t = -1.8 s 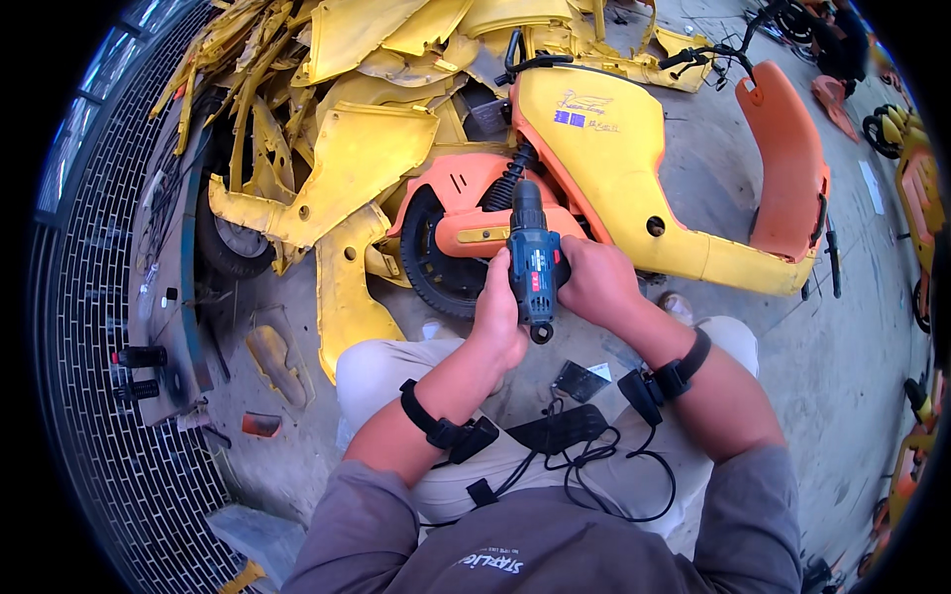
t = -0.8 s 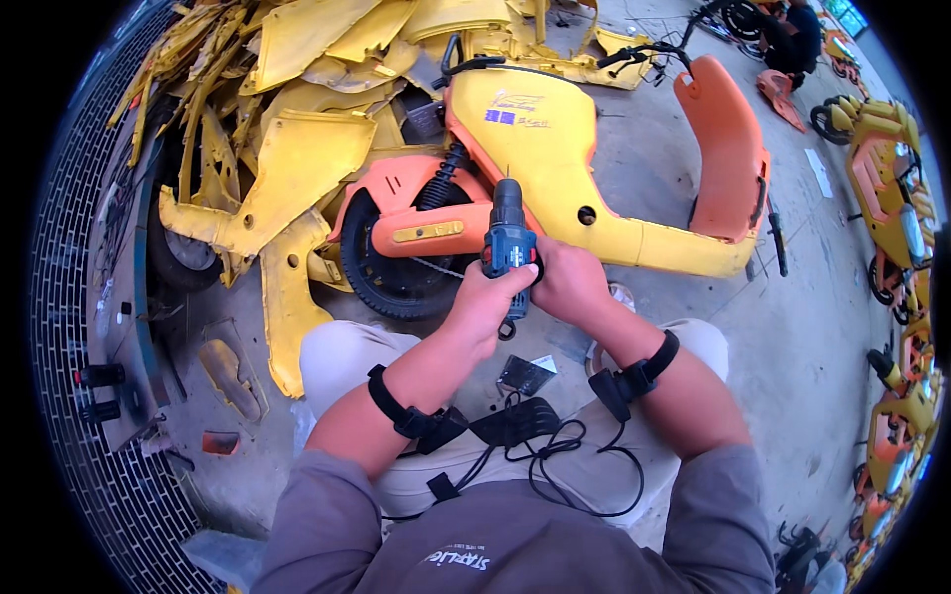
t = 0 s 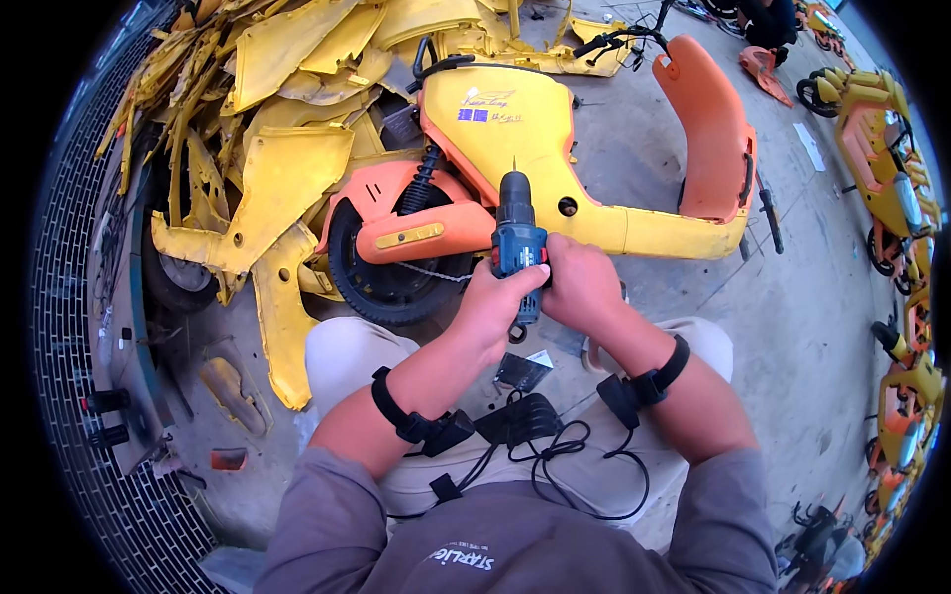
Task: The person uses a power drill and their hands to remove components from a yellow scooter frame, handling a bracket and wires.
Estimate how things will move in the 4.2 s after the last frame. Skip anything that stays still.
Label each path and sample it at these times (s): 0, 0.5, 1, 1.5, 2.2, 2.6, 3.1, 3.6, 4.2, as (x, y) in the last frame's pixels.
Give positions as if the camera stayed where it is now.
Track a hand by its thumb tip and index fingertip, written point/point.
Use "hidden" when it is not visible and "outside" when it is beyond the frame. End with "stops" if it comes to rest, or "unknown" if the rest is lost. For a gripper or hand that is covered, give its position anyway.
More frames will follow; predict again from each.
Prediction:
teal cordless power drill: (519, 245) (474, 243) (459, 247) (453, 257) (497, 261) (524, 267) stops
dark metal ring wrench: (517, 331) (483, 326) (469, 326) (469, 333) (490, 341) (513, 344) hidden hidden hidden
left hand: (543, 269)/(530, 260) (497, 254)/(490, 246) (477, 255)/(472, 251) (471, 263)/(470, 260) (513, 273)/(507, 269) (540, 280)/(538, 274) (543, 274)/(545, 272) stops
right hand: (547, 277)/(555, 263) (507, 267)/(515, 249) (488, 267)/(495, 251) (481, 279)/(491, 262) (523, 287)/(532, 268) (548, 295)/(560, 277) (556, 293)/(563, 279) stops

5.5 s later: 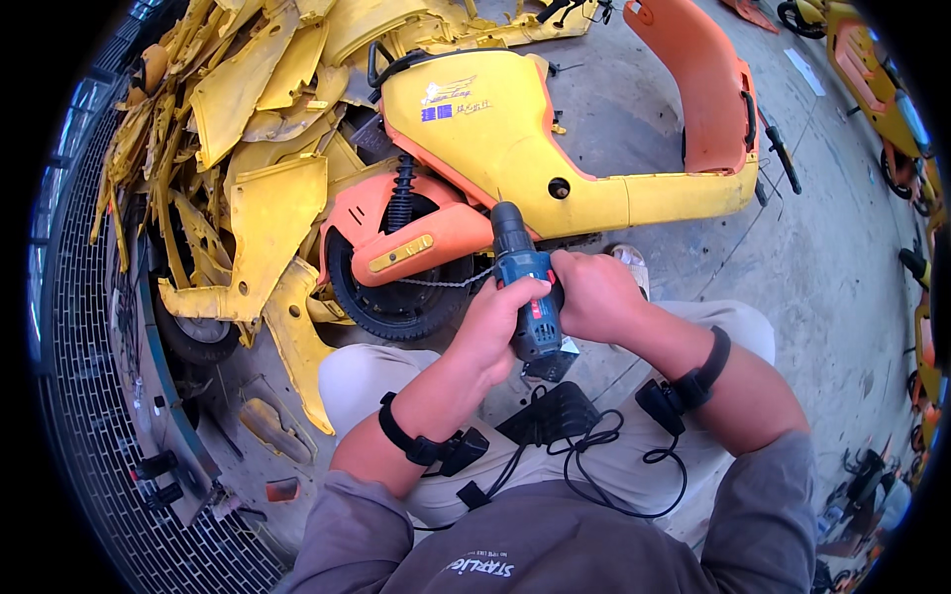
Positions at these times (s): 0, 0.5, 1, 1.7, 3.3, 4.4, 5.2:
teal cordless power drill: (525, 275) (528, 275) (529, 275) (529, 275) (532, 277) (503, 273) (469, 248)

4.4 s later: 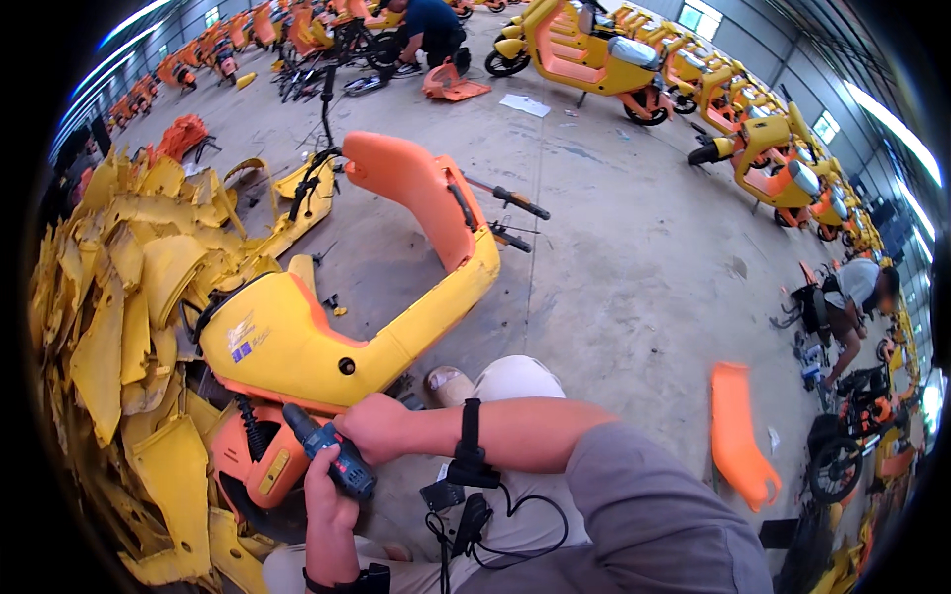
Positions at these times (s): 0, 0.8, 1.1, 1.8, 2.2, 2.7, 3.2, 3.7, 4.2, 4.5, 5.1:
teal cordless power drill: (330, 450) (285, 445) (273, 431) (304, 423) (329, 407) (389, 403) (320, 427) (359, 384) (354, 371) (370, 364) (351, 372)
dark metal ring wrench: hidden (274, 502) (256, 504) (250, 477) (258, 475) (301, 499) (292, 442) (288, 518) (262, 475) (262, 465) (297, 457)
left hand: (334, 447)/(338, 434) (256, 479)/(269, 474) (244, 484)/(251, 482) (254, 465)/(256, 463) (263, 466)/(269, 465) (302, 491)/(302, 484) (308, 442)/(306, 435) (291, 506)/(289, 500) (268, 483)/(268, 476) (269, 475)/(273, 464) (306, 469)/(310, 463)
right hand: (363, 451)/(356, 434) (295, 470)/(288, 449) (297, 481)/(277, 461) (295, 435)/(298, 443) (314, 418)/(320, 423) (375, 414)/(383, 416) (310, 440)/(312, 440) (350, 399)/(353, 399) (346, 385)/(350, 385) (356, 377)/(361, 378) (368, 402)/(365, 400)

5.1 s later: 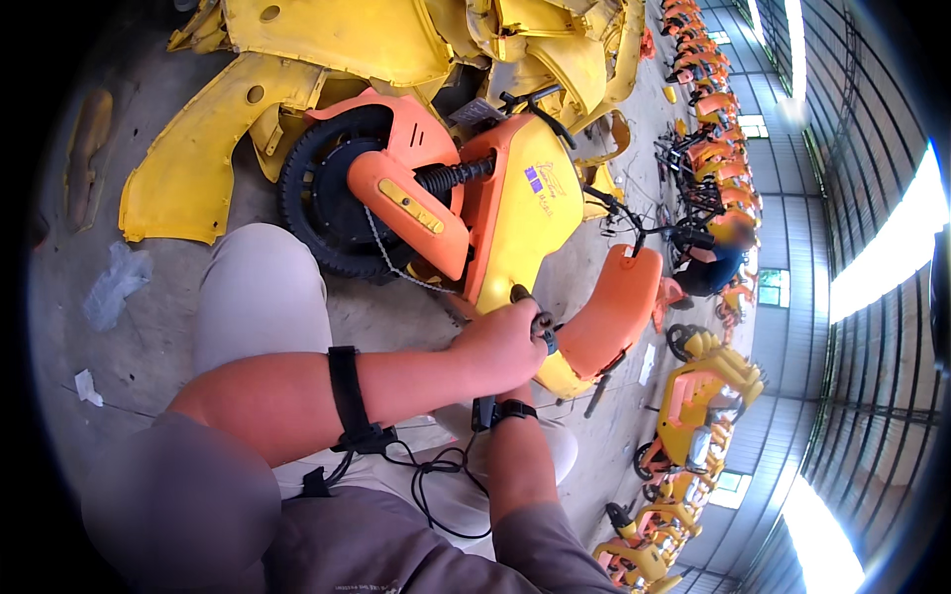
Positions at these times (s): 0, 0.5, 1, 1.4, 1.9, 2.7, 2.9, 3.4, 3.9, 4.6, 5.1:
teal cordless power drill: (532, 315) (481, 321) (466, 305) (482, 296) (518, 288) (578, 350) (573, 348) (549, 315) (533, 305) stops
dark metal ring wrench: (539, 324) (523, 368) (520, 368) (522, 371) (521, 373) (483, 366) (450, 345) (406, 346) (372, 347) (432, 293) (428, 302)
left hand: (536, 339)/(524, 330) (517, 379)/(511, 367) (517, 379)/(506, 373) (518, 382)/(507, 372) (518, 385)/(506, 375) (482, 375)/(476, 361) (448, 356)/(443, 342) (373, 324)/(373, 310) (365, 355)/(365, 343) (434, 307)/(434, 285) (424, 317)/(423, 299)
right hand: (503, 330)/(499, 323) (460, 324)/(464, 320) (441, 296)/(450, 295) (453, 286)/(462, 286) (490, 276)/(498, 275) (570, 340)/(561, 339) (562, 336)/(554, 336) (542, 314)/(537, 310) (524, 304)/(519, 300) stops

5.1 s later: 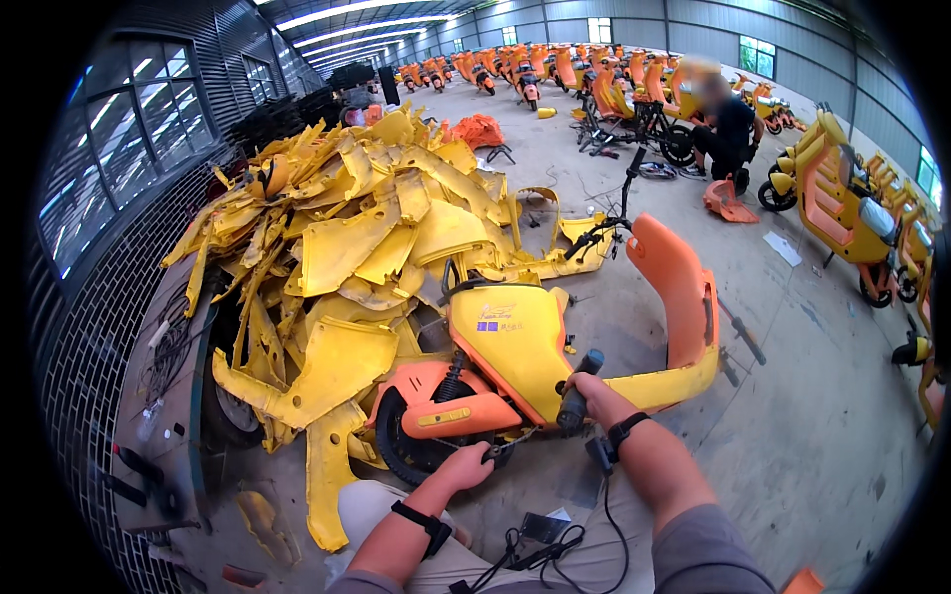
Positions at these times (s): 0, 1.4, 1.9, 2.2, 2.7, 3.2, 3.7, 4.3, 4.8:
teal cordless power drill: (581, 382) (579, 386) (554, 404) (571, 395) (574, 399) (540, 444) (495, 479) (502, 479) (525, 489)
left hand: (492, 464)/(488, 455) (499, 478)/(495, 468) (496, 451)/(495, 450) (488, 446)/(488, 452) (486, 442)/(486, 444) (487, 453)/(491, 454) (485, 445)/(489, 453) (505, 451)/(502, 455) (524, 468)/(514, 479)
right hand: (566, 384)/(566, 387) (565, 381)/(564, 388) (544, 398)/(538, 406) (553, 393)/(551, 396) (554, 408)/(552, 401) (530, 463)/(532, 457) (517, 480)/(512, 465) (528, 486)/(513, 452) (548, 492)/(534, 471)

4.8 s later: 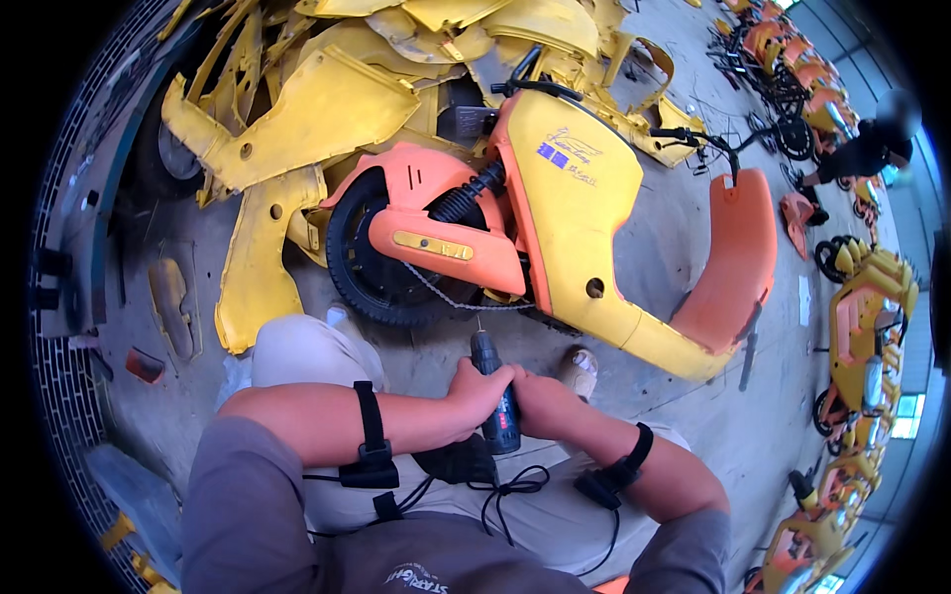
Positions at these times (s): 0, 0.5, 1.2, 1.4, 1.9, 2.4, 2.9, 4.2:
teal cordless power drill: (495, 395) (493, 359) (482, 358) (481, 359) (481, 358) (482, 321) (479, 315) (603, 310)
dark metal ring wrench: hidden hidden hidden hidden hidden hidden (462, 419) (508, 360)
left hand: (507, 370)/(485, 370) (498, 331)/(488, 339) (508, 375)/(500, 403) (506, 375)/(499, 408) (509, 377)/(501, 409) (510, 346)/(502, 370) (505, 343)/(498, 361) (514, 375)/(507, 370)
right hand: (520, 415)/(516, 379) (529, 382)/(506, 314) (510, 377)/(492, 329) (510, 378)/(492, 331) (511, 377)/(492, 331) (509, 347)/(500, 299) (501, 345)/(496, 298) (585, 303)/(586, 304)

